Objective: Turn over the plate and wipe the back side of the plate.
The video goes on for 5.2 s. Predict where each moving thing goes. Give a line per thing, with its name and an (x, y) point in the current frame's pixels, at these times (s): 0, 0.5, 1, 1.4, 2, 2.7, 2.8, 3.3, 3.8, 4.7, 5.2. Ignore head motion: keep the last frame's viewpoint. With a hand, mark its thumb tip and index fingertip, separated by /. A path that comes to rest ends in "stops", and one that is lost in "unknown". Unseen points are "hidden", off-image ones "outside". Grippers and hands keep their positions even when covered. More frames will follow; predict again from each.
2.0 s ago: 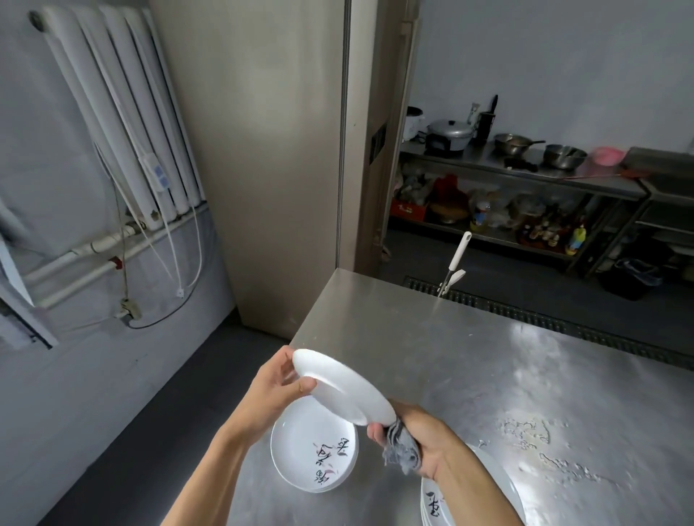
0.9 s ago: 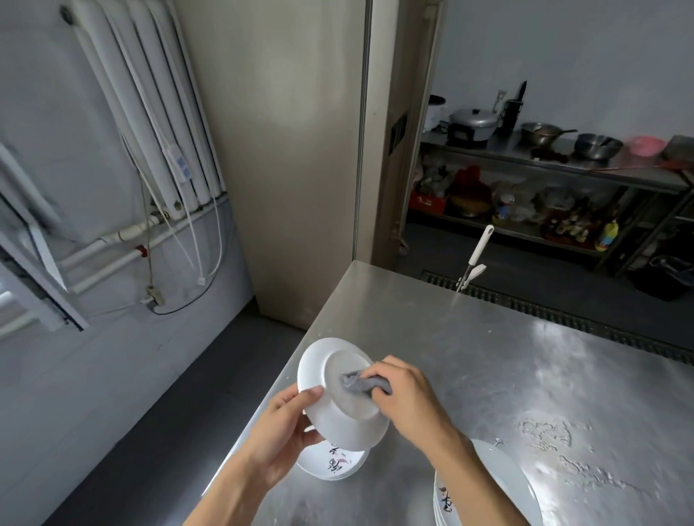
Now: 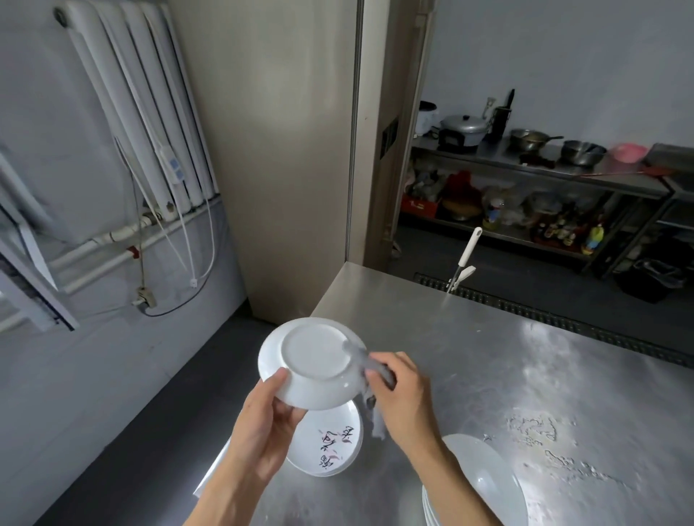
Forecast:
grey cloth: (372, 369) (390, 375) (397, 363) (380, 384) (362, 356) (393, 352) (391, 348) (360, 381) (333, 394) (408, 347) (329, 409)
white plate with calligraphy: (313, 363) (335, 381) (338, 369) (323, 378) (311, 365) (340, 371) (343, 379) (314, 355) (330, 357) (353, 370) (337, 347)
left hand: (289, 370)/(305, 362) (293, 379)/(318, 370) (310, 386)/(314, 368) (288, 373)/(315, 370) (283, 367)/(304, 365) (301, 362)/(320, 351) (309, 376)/(321, 351) (296, 367)/(296, 345) (316, 373)/(317, 352) (308, 356)/(333, 349) (315, 366)/(318, 353)
right hand: (373, 375)/(364, 365) (379, 376)/(380, 362) (382, 364)/(382, 352) (377, 389)/(368, 376) (377, 366)/(358, 353) (385, 353)/(381, 343) (383, 349)/(380, 338) (363, 389)/(349, 369) (347, 401)/(329, 377) (403, 354)/(404, 335) (325, 419)/(321, 398)

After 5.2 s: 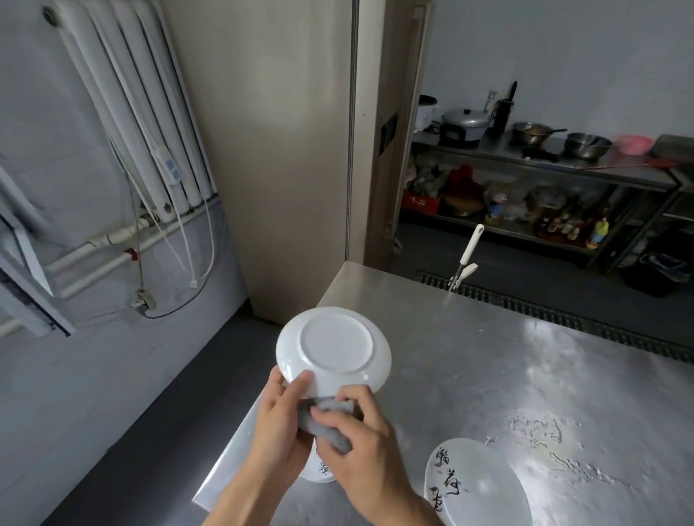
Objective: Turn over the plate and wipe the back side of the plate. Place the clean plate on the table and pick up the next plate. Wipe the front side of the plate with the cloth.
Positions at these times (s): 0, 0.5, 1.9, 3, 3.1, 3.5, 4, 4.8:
grey cloth: (325, 419) (375, 411) (508, 488) (336, 451) (335, 450) (339, 420) (354, 382) (370, 364)
white plate with calligraphy: (333, 354) (336, 383) (494, 506) (474, 493) stops
white plate with calligraphy: (318, 465) (318, 465) (318, 465) (316, 420) (316, 421) (318, 419) (341, 400) (350, 410)
left hand: (311, 373)/(314, 360) (343, 376)/(344, 382) (429, 491)/(442, 472) (287, 449)/(285, 439) (284, 452)/(283, 441) (294, 455)/(294, 411) (315, 429)/(318, 380) (315, 447)/(319, 383)
right hand: (321, 429)/(316, 407) (389, 408)/(378, 378) (518, 504)/(513, 487) (345, 457)/(340, 443) (344, 457)/(339, 443) (341, 424)/(344, 405) (363, 388)/(358, 382) (374, 377)/(364, 362)

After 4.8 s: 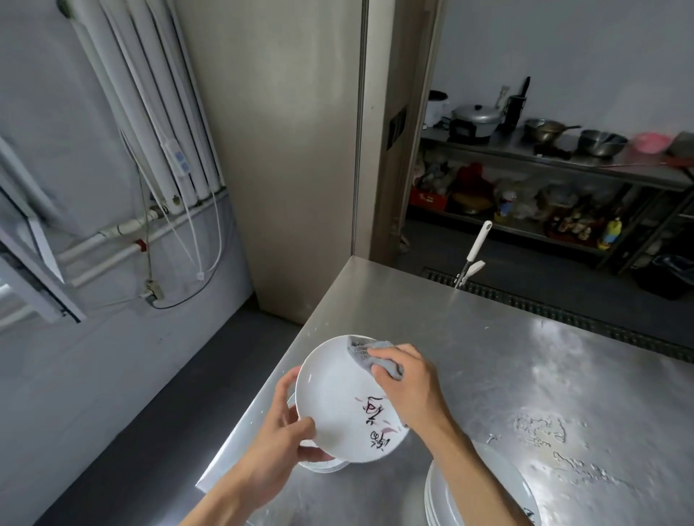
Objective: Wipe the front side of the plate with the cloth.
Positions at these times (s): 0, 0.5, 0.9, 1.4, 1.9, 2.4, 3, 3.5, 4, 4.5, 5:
grey cloth: (373, 356) (371, 365) (366, 371) (367, 357) (365, 373) (362, 362) (389, 340) (380, 350) (353, 363) (356, 360) (344, 383)
white plate with calligraphy: (351, 398) (367, 403) (346, 371) (338, 367) (334, 375) (332, 353) (363, 374) (334, 349) (329, 365) (323, 360) (327, 372)
left hand: (317, 435)/(321, 373) (319, 407)/(330, 361) (316, 405)/(328, 363) (319, 411)/(318, 357) (303, 411)/(319, 367) (310, 395)/(317, 350) (315, 393)/(338, 358) (315, 398)/(324, 357) (301, 402)/(315, 373) (311, 401)/(313, 354) (306, 407)/(317, 367)
right hand: (376, 369)/(366, 354) (380, 380)/(370, 373) (386, 376)/(375, 373) (372, 370)/(366, 361) (374, 375)/(367, 368) (368, 368)/(362, 363) (399, 349)/(390, 340) (381, 362)/(376, 353) (373, 367)/(367, 360) (370, 372)/(358, 369) (364, 392)/(354, 380)

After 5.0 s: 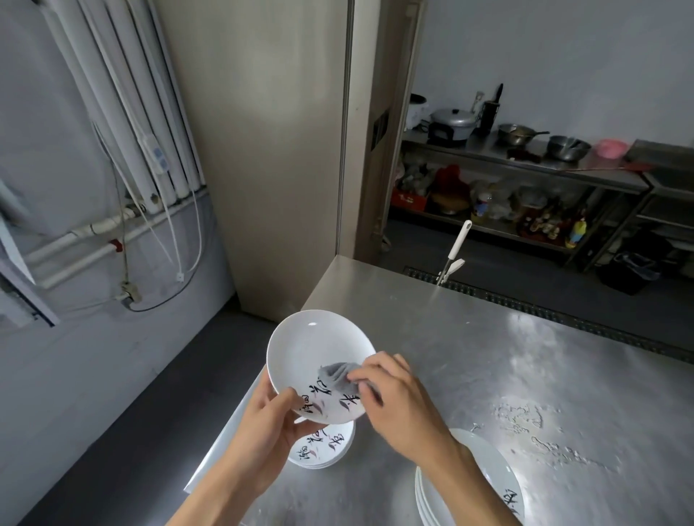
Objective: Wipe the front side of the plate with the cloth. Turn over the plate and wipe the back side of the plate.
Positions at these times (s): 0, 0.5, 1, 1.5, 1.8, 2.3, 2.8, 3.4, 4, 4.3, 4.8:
grey cloth: (339, 377) (379, 369) (414, 361) (347, 388) (315, 393) (351, 368) (345, 349) (346, 351) (337, 380) (370, 364) (363, 357)
white plate with calligraphy: (322, 367) (344, 381) (349, 393) (324, 387) (325, 394) (303, 375) (322, 387) (299, 359) (319, 365) (321, 365) (320, 352)
left hand: (301, 403)/(311, 363) (306, 363)/(309, 367) (319, 402)/(319, 378) (304, 399)/(301, 380) (304, 405)/(302, 385) (268, 391)/(273, 370) (296, 399)/(290, 375) (277, 378)/(272, 359) (289, 382)/(308, 369) (279, 362)/(300, 359) (300, 366)/(310, 349)
right hand: (359, 385)/(349, 374) (362, 392)/(378, 399) (417, 361)/(429, 346) (354, 394)/(345, 384) (323, 401)/(315, 391) (359, 379)/(350, 365) (354, 357)/(346, 343) (353, 362)/(347, 345) (369, 361)/(352, 364) (387, 359)/(377, 351) (377, 380)/(362, 342)

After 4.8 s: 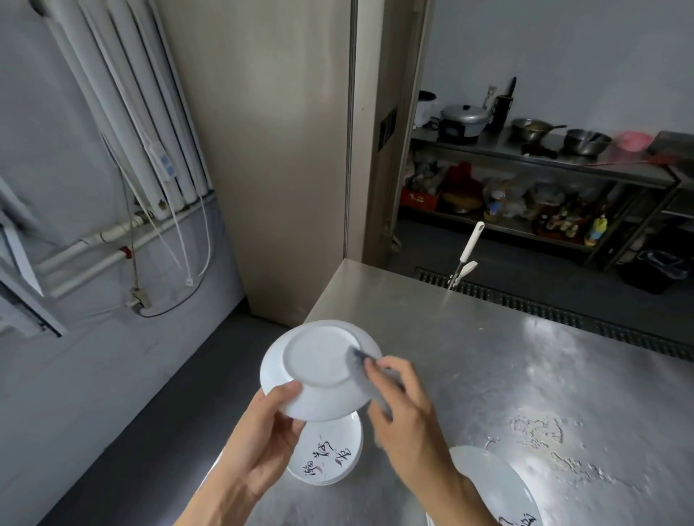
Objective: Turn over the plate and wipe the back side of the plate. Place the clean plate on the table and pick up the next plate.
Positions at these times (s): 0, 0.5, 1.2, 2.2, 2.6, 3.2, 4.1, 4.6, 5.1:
grey cloth: (368, 374) (367, 400) (358, 393) (383, 372) (347, 400) (320, 418) (449, 462) (546, 522) (540, 513)
white plate with calligraphy: (321, 370) (326, 394) (316, 375) (319, 388) (320, 388) (317, 380) (390, 434) (466, 497) (478, 515)
left hand: (300, 386)/(311, 366) (291, 395)/(312, 376) (294, 394)/(299, 364) (269, 387)/(302, 374) (287, 401)/(298, 376) (297, 404)/(298, 380) (346, 435)/(355, 410) (430, 487)/(447, 462) (443, 497)/(448, 457)
right hand: (382, 399)/(365, 359) (388, 391)/(375, 384) (376, 422)/(364, 373) (382, 375)/(382, 359) (356, 411)/(348, 398) (329, 449)/(320, 406) (446, 421)/(451, 440) (526, 525)/(526, 521) (529, 516)/(530, 521)

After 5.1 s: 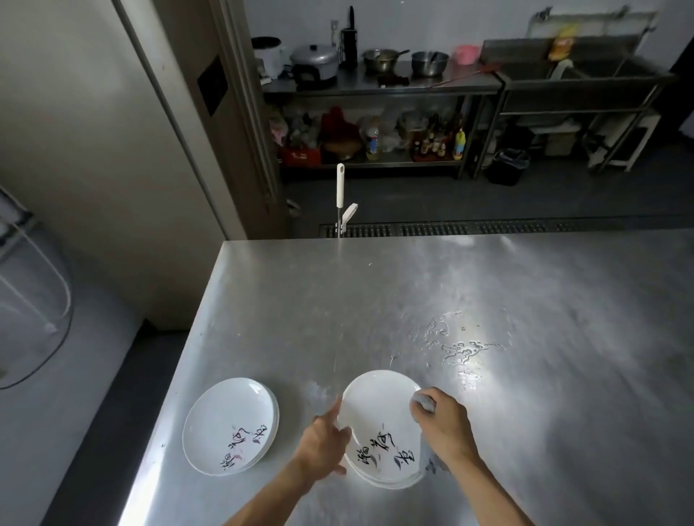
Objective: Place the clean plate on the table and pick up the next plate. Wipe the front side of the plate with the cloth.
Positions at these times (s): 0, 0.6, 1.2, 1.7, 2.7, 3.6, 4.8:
grey cloth: (423, 402) (271, 421) (243, 430) (245, 424) (191, 433) (232, 399) (238, 371)
white plate with calligraphy: (384, 426) (393, 416) stops
white plate with calligraphy: (229, 426) (229, 426) (202, 425) (202, 418) (210, 409) (159, 404) (147, 404)
left hand: (347, 427)/(348, 391) (197, 467)/(184, 447) (180, 468)/(187, 454) (197, 459)/(193, 428) (201, 457)/(204, 409) (167, 454)/(149, 399) (179, 446)/(153, 396)
right hand: (416, 408)/(416, 412) (276, 439)/(263, 419) (253, 439)/(238, 430) (249, 432)/(235, 417) (203, 432)/(186, 434) (225, 397)/(222, 388) (242, 387)/(236, 382)

